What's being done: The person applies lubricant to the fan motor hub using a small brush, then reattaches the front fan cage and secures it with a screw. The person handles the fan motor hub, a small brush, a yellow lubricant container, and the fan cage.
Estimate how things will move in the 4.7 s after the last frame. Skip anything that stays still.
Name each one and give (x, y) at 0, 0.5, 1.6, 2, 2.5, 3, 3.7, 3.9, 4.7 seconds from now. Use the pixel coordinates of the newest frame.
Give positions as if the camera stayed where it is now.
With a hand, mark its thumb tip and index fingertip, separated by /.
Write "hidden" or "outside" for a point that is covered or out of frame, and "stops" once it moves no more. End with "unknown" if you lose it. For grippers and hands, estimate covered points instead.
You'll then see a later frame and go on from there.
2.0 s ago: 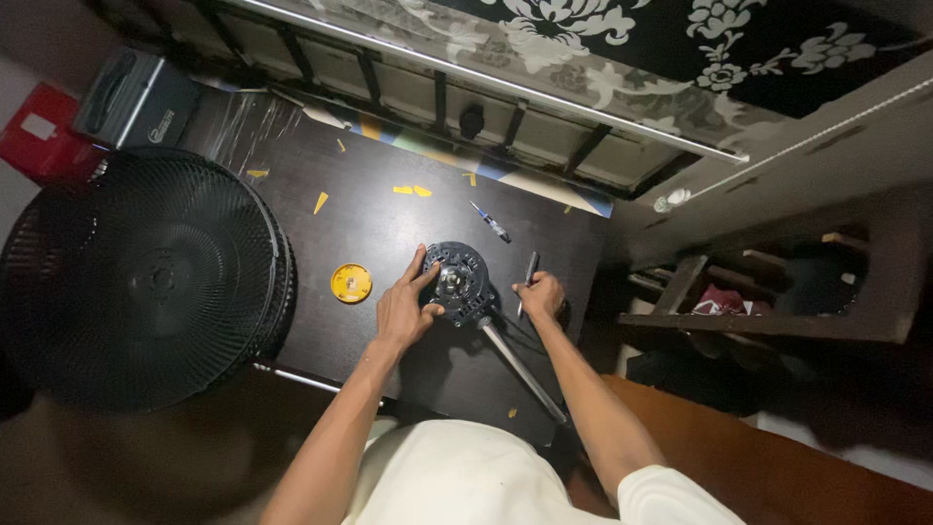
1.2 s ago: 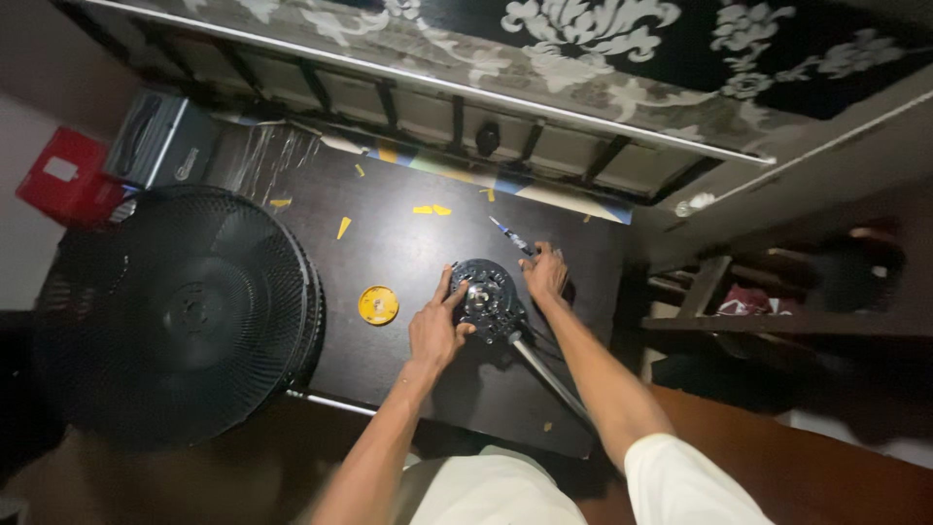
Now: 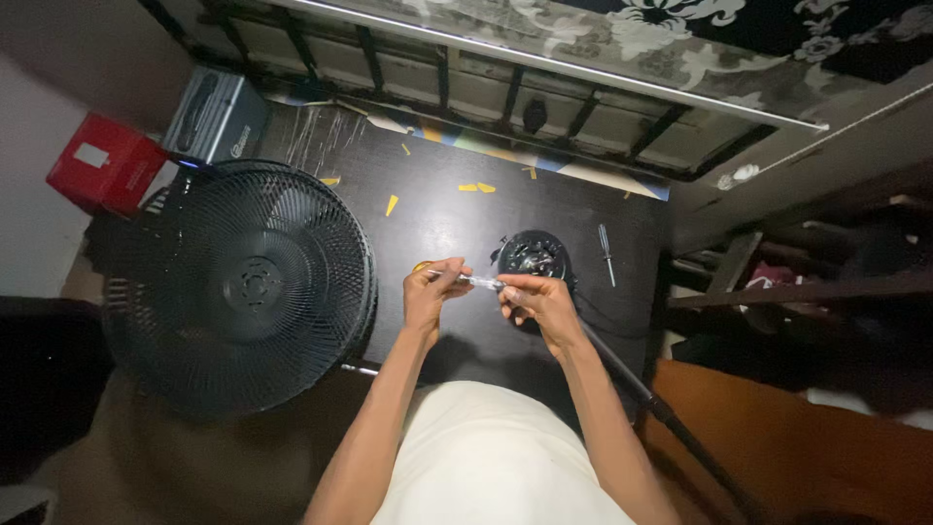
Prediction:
clear and blue screwdriver: (474, 280) (484, 290) (524, 262) stops
left hand: (454, 262)/(460, 262) (471, 294)/(477, 297) (478, 275)/(471, 267) (384, 314)/(377, 294) (389, 336)/(378, 289) (388, 327)/(396, 293) (384, 336)/(395, 292) (382, 334)/(396, 293) (442, 297)/(451, 297)
right hand: (507, 292)/(498, 283) (503, 284)/(499, 276) (494, 315)/(492, 307) (429, 303)/(428, 304) (428, 293)/(427, 298) (445, 301)/(444, 306) (423, 279)/(430, 279) (424, 276)/(430, 279) (455, 296)/(455, 302)

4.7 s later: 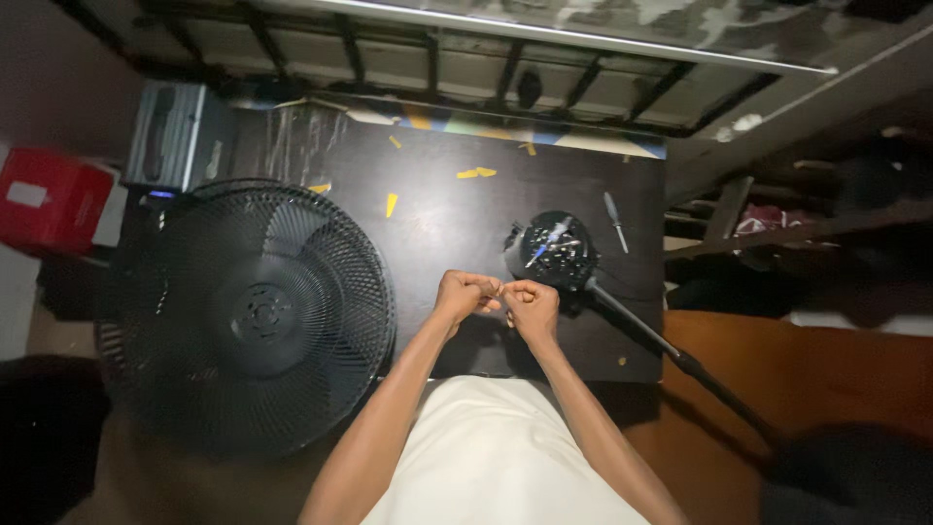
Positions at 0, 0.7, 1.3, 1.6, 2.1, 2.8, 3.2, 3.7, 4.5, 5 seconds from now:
clear and blue screwdriver: (547, 244) (547, 244) (547, 244) (550, 247) (550, 247) (575, 234) (609, 267) (652, 255) (637, 253) (628, 257)
left hand: (491, 290)/(499, 289) (580, 288)/(582, 282) (576, 277)/(571, 270) (558, 274)/(550, 270) (560, 276)/(551, 272) (578, 260)/(575, 260) (608, 277)/(607, 275) (629, 267)/(616, 253) (631, 262)/(614, 265) (629, 263)/(613, 263)
right hand: (503, 288)/(503, 293) (598, 292)/(594, 289) (631, 264)/(629, 264) (627, 263)/(625, 263) (624, 264)/(624, 261) (664, 243)/(647, 244) (666, 265)/(661, 266) (687, 259)/(702, 254) (673, 257)/(685, 250) (681, 264)/(673, 255)

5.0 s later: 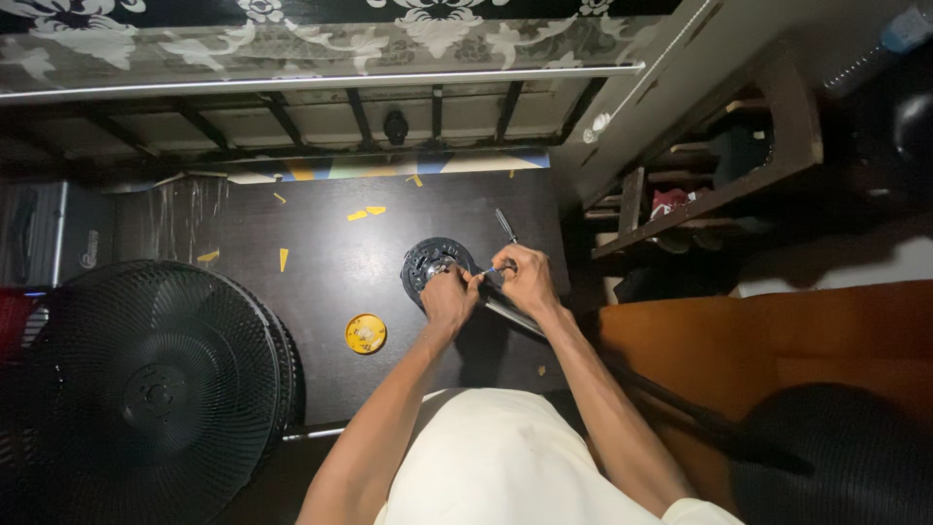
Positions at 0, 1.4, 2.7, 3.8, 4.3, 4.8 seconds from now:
left hand: (478, 277)/(466, 281) (477, 290)/(464, 284) (464, 297)/(466, 288) (456, 302)/(435, 262) stops
right hand: (510, 270)/(499, 263) (486, 269)/(484, 240) (496, 269)/(488, 234) (494, 267)/(493, 244) stops

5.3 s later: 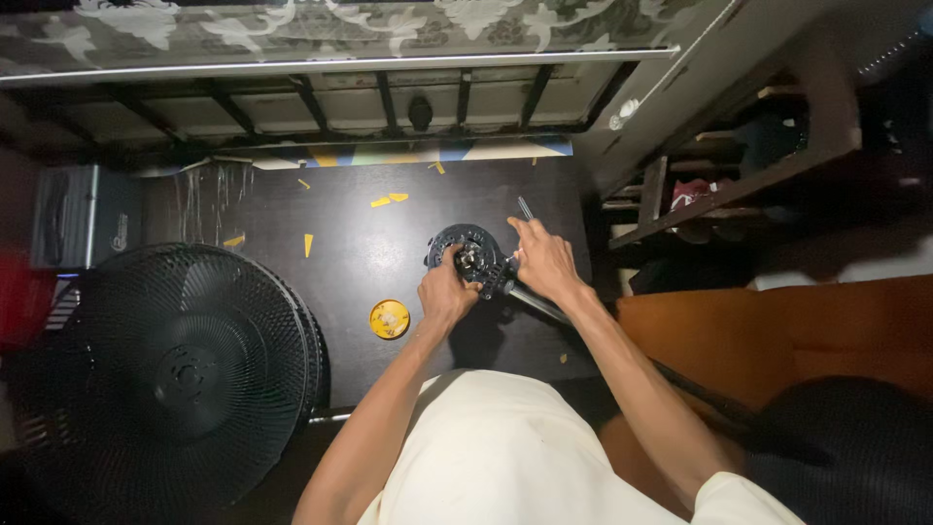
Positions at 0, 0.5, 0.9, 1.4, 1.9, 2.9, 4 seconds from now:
clear and blue screwdriver: (512, 261) (514, 258) (511, 260) (511, 261) (507, 264) (443, 279) (422, 297)
left hand: (477, 287)/(457, 248) (475, 287)/(457, 247) (477, 288)/(457, 248) (477, 288)/(457, 247) (475, 289)/(455, 249) (357, 336)/(357, 334) (351, 338)/(346, 333)
right hand: (520, 253)/(512, 219) (522, 253)/(517, 216) (514, 251)/(515, 223) (514, 251)/(508, 229) (503, 249)/(514, 227) (452, 276)/(442, 278) (433, 295)/(420, 296)

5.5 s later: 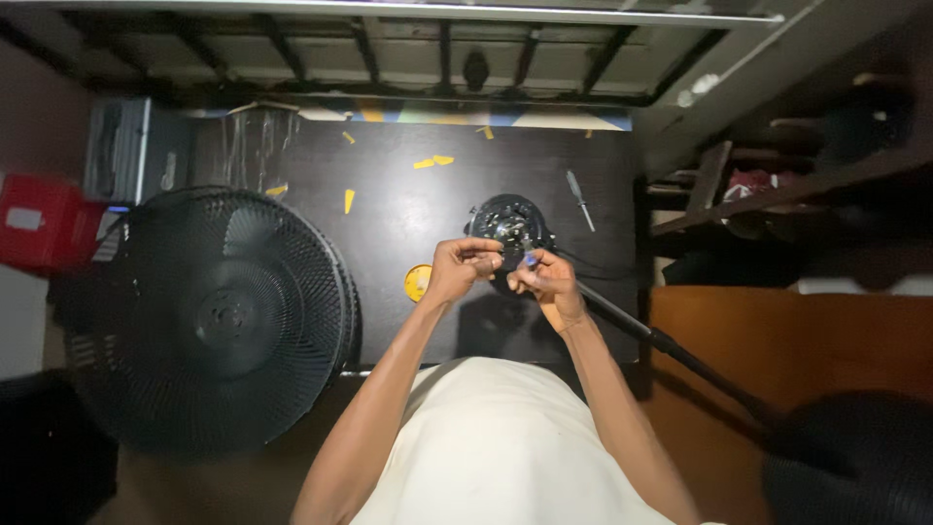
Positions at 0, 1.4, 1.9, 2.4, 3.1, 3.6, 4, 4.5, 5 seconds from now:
clear and blue screwdriver: (529, 262) (555, 260) (558, 259) (563, 260) (555, 268) (566, 265) (564, 267) (559, 266) (550, 266)
left hand: (496, 261)/(499, 246) (513, 278)/(513, 252) (524, 279)/(524, 255) (535, 273)/(538, 257) (525, 263)/(527, 269) (525, 276)/(540, 254) (526, 273)/(540, 256) (541, 277)/(539, 260) (539, 272)/(539, 259)
right hand: (527, 274)/(526, 264) (538, 276)/(537, 277) (536, 274)/(544, 280) (540, 269)/(544, 276) (561, 263)/(565, 266) (568, 267)/(576, 257) (560, 269)/(570, 258) (559, 270)/(565, 257) (548, 259)/(563, 257)

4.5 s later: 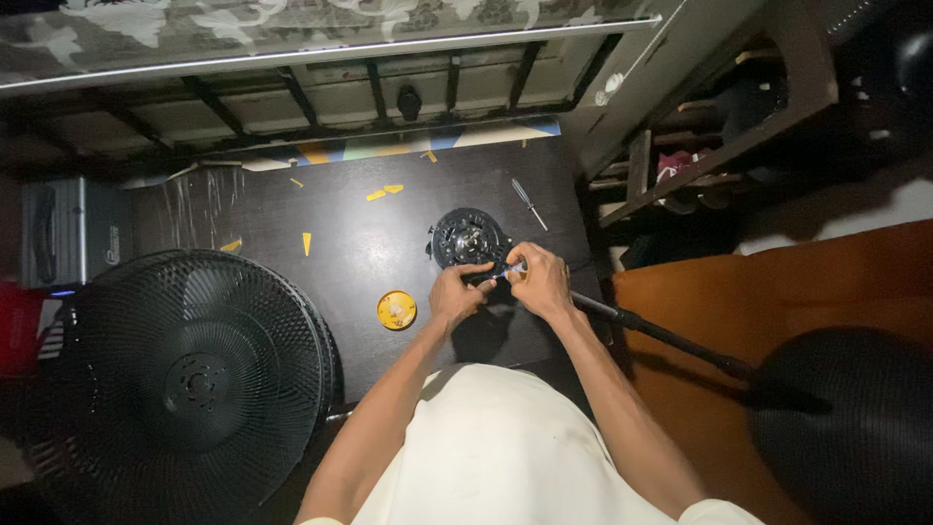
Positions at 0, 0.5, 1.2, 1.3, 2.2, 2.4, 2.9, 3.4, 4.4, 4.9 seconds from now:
right hand: (510, 274)/(513, 261) (497, 266)/(511, 261) (500, 261)/(505, 242) (498, 258)/(507, 244) (497, 261)/(503, 246) (500, 266)/(509, 234) (503, 264)/(505, 239) (515, 275)/(498, 236) (501, 265)/(500, 235) (508, 272)/(501, 231)

